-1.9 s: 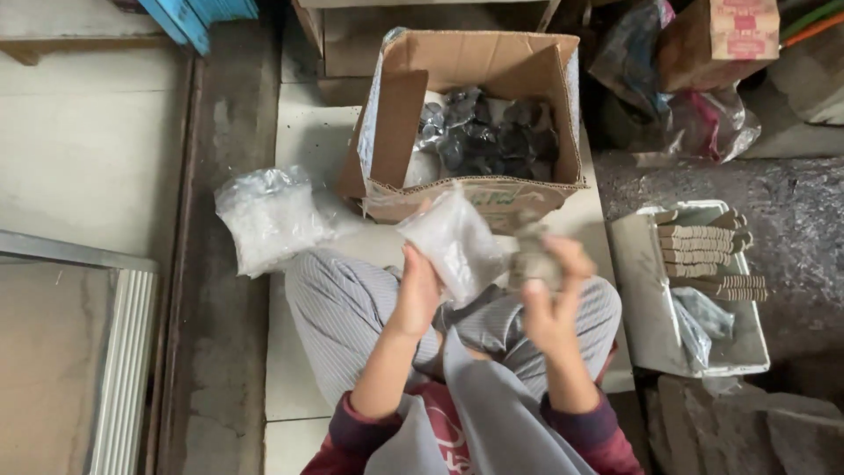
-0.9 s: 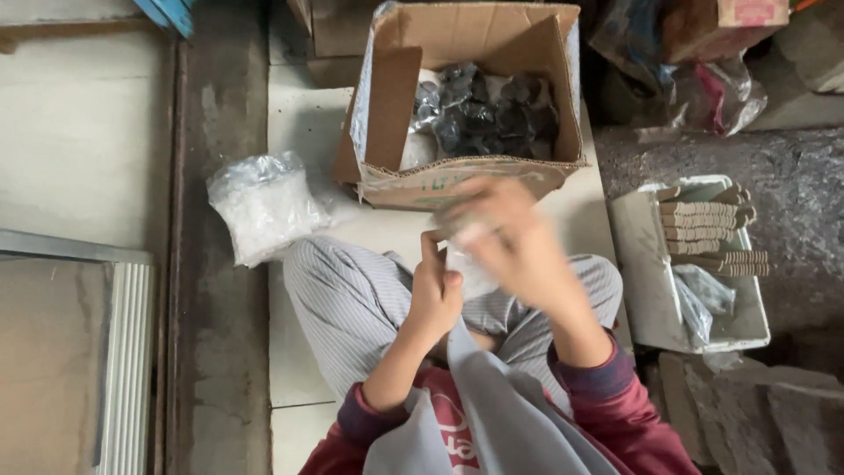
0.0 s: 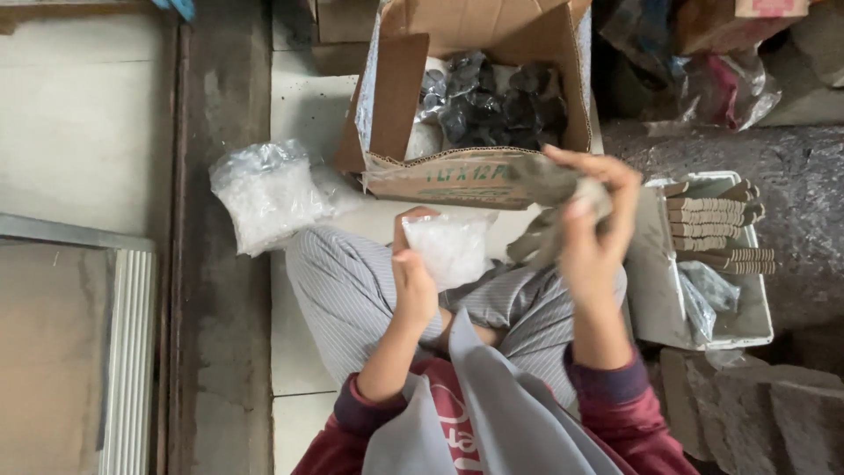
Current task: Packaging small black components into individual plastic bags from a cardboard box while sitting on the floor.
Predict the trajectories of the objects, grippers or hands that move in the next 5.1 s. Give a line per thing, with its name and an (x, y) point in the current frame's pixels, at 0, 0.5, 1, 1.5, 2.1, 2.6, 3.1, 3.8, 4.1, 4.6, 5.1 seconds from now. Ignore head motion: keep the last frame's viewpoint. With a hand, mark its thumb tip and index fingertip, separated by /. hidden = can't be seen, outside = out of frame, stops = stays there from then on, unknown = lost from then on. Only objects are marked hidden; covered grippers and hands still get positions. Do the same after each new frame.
clear plastic bag of white pieces: (450, 248) (433, 236) (471, 254) (436, 201) (441, 228) (444, 217) (443, 215) (438, 210) (473, 268) (482, 275) (458, 261)
gray-green wiping cloth: (554, 211) (472, 232) (515, 234) (479, 222) (483, 216) (486, 232) (542, 230) (497, 274) (498, 273) (500, 294) (520, 275)
left hand: (397, 261)/(430, 233) (410, 199)/(440, 209) (439, 238)/(460, 258) (403, 198)/(419, 167) (391, 207)/(419, 183) (424, 193)/(413, 182) (426, 202)/(432, 181) (419, 197)/(407, 192) (436, 233)/(422, 260) (486, 264)/(470, 277) (455, 241)/(445, 265)
right hand: (565, 207)/(556, 172) (448, 281)/(450, 256) (549, 171)/(536, 164) (447, 273)/(439, 234) (482, 207)/(490, 194) (468, 232)/(483, 221) (571, 207)/(541, 204) (486, 249)/(492, 255) (485, 248)/(494, 257) (478, 266)/(477, 272) (510, 259)/(506, 231)

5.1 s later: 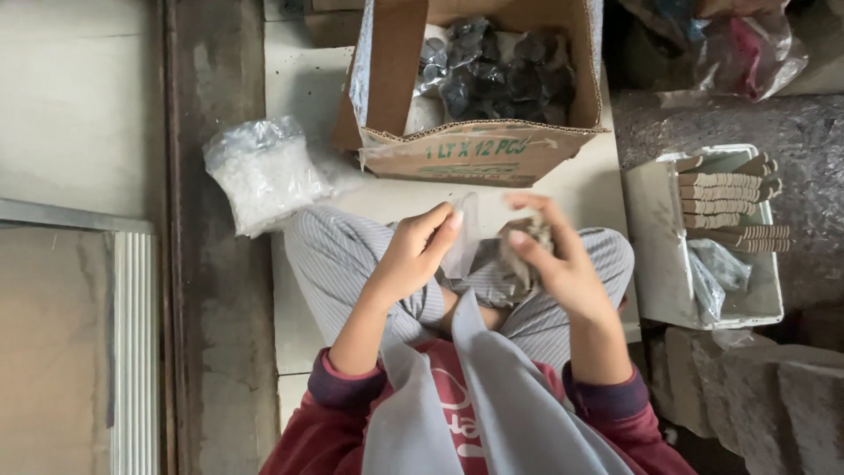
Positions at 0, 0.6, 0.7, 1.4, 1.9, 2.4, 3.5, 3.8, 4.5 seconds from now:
clear plastic bag of white pieces: (459, 240) (450, 239) (450, 238) (454, 252) (442, 268) (464, 251) (457, 298) (457, 286) (453, 289)
gray-green wiping cloth: (524, 255) (546, 243) (537, 237) (452, 211) (471, 275) (499, 268) (518, 283) (509, 255) (504, 281)
left hand: (455, 220)/(445, 245) (447, 214)/(437, 243) (447, 212)/(437, 243) (455, 222)/(450, 258) (442, 212)/(441, 241) (463, 235)/(479, 217) (471, 235)/(467, 264) (458, 227)/(448, 259) (459, 219)/(452, 250)
right hand: (513, 238)/(508, 208) (585, 200)/(554, 171) (580, 224)/(550, 184) (479, 248)/(438, 230) (470, 265)/(455, 255) (493, 225)/(502, 207) (510, 298)/(493, 251) (502, 275)/(493, 232) (500, 282)/(486, 259)

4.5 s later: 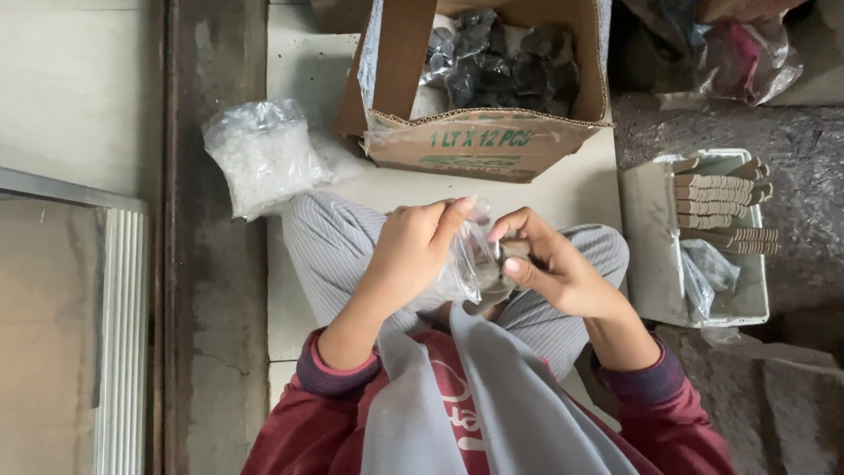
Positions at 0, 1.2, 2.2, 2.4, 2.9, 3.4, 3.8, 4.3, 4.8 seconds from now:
clear plastic bag of white pieces: (459, 267) (465, 279) (462, 271) (453, 273) (445, 266) (476, 207) (460, 216) (427, 193) (429, 151)
gray-green wiping cloth: (509, 261) (499, 252) (486, 276) (486, 282) (552, 256) (476, 209) (501, 225) (468, 244) (489, 211)
left hand: (469, 195)/(459, 229) (476, 213)/(471, 253) (483, 196)/(473, 230) (488, 202)/(471, 236) (440, 200)/(450, 206) (426, 175)/(438, 139) (400, 180)/(419, 138) (339, 139)/(372, 98) (413, 145)/(411, 128)
right hand: (505, 263)/(492, 240) (490, 248)/(487, 231) (486, 280)/(493, 247) (491, 284)/(498, 262) (577, 237)/(578, 225) (503, 250)/(490, 227) (527, 183)/(508, 166) (466, 252)/(474, 198) (462, 235)/(466, 212)

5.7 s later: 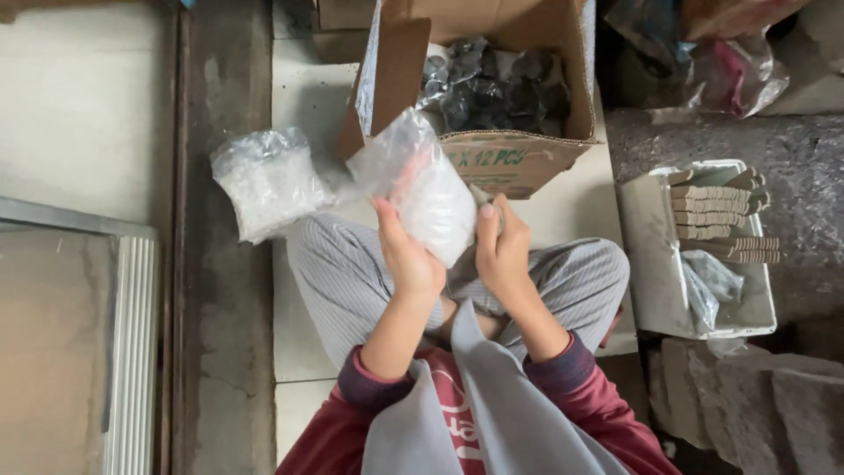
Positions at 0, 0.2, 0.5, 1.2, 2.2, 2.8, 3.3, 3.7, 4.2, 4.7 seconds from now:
clear plastic bag of white pieces: (425, 195) (412, 198) (418, 191) (408, 178) (421, 166) (452, 173) (431, 196) (417, 187) (422, 211) (407, 196)
gray-green wiping cloth: (483, 211) (499, 234) (483, 198) (459, 262) (455, 197) (512, 208) (459, 235) (448, 198) (487, 232) (457, 273)
left hand: (377, 193)/(402, 165) (348, 193)/(381, 155) (365, 187)/(398, 152) (352, 181)/(376, 140) (409, 192)/(438, 163) (415, 178)/(384, 168) (393, 209)/(420, 175) (388, 190)/(431, 176) (375, 198)/(430, 159) (351, 193)/(404, 146)
right hand: (491, 209)/(482, 213) (521, 200)/(504, 223) (470, 248)/(502, 178) (484, 243)/(455, 247) (480, 220)/(470, 166) (520, 194)/(506, 203) (471, 268)/(471, 221) (454, 213)/(442, 168) (484, 244)/(497, 227) (455, 297)/(452, 280)

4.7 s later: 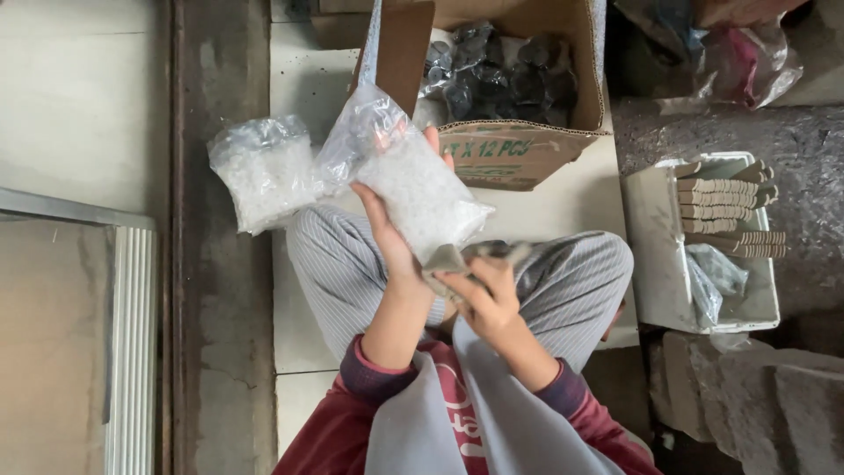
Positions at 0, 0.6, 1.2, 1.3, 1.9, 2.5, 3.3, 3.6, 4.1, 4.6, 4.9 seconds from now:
clear plastic bag of white pieces: (409, 185) (419, 188) (413, 209) (416, 211) (370, 215) (270, 157) (262, 159) (270, 168) stops
gray-green wiping cloth: (459, 264) (525, 205) (489, 262) (486, 264) (421, 275) (298, 175) (347, 190) (433, 226) (453, 239) stops
left hand: (351, 182)/(405, 133) (371, 181)/(415, 138) (352, 190)/(406, 145) (352, 189)/(404, 145) (341, 201)/(337, 201) (267, 173)/(246, 172) (268, 178)/(238, 154) (358, 162)/(345, 134) (451, 154)/(455, 148) (453, 134)/(455, 136) (449, 130)/(454, 136)
right hand: (456, 288)/(453, 271) (515, 221)/(512, 210) (487, 237)/(492, 228) (497, 229)/(492, 237) (393, 229)/(391, 240) (281, 171)/(279, 143) (353, 178)/(344, 174) (437, 242)/(437, 240) (550, 94)/(537, 99) (456, 149)/(440, 149) (441, 154)/(439, 161)

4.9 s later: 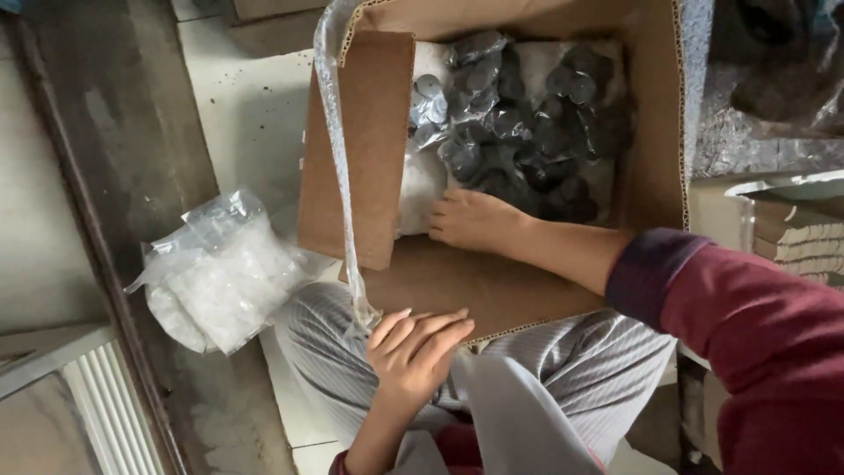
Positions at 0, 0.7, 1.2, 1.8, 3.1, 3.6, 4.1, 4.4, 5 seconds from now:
gray-green wiping cloth: (471, 342) (471, 342) (471, 342) (481, 301) outside outside outside outside outside
clear plastic bag of white pieces: (421, 193) (426, 208) (541, 454) (442, 454) outside outside (464, 473) outside outside
left hand: (465, 321)/(471, 323) (465, 339)/(474, 332) (473, 464)/(449, 410) (434, 419)/(388, 375) outside/(453, 464) outside/(465, 442) (505, 455)/(484, 410) outside/(436, 423) outside/(424, 453)
right hand: (446, 223)/(444, 231) (454, 206)/(454, 203) (615, 378)/(625, 366) (480, 329)/(486, 306) outside outside (555, 452)/(524, 432) outside/(597, 454) (546, 440)/(537, 440)

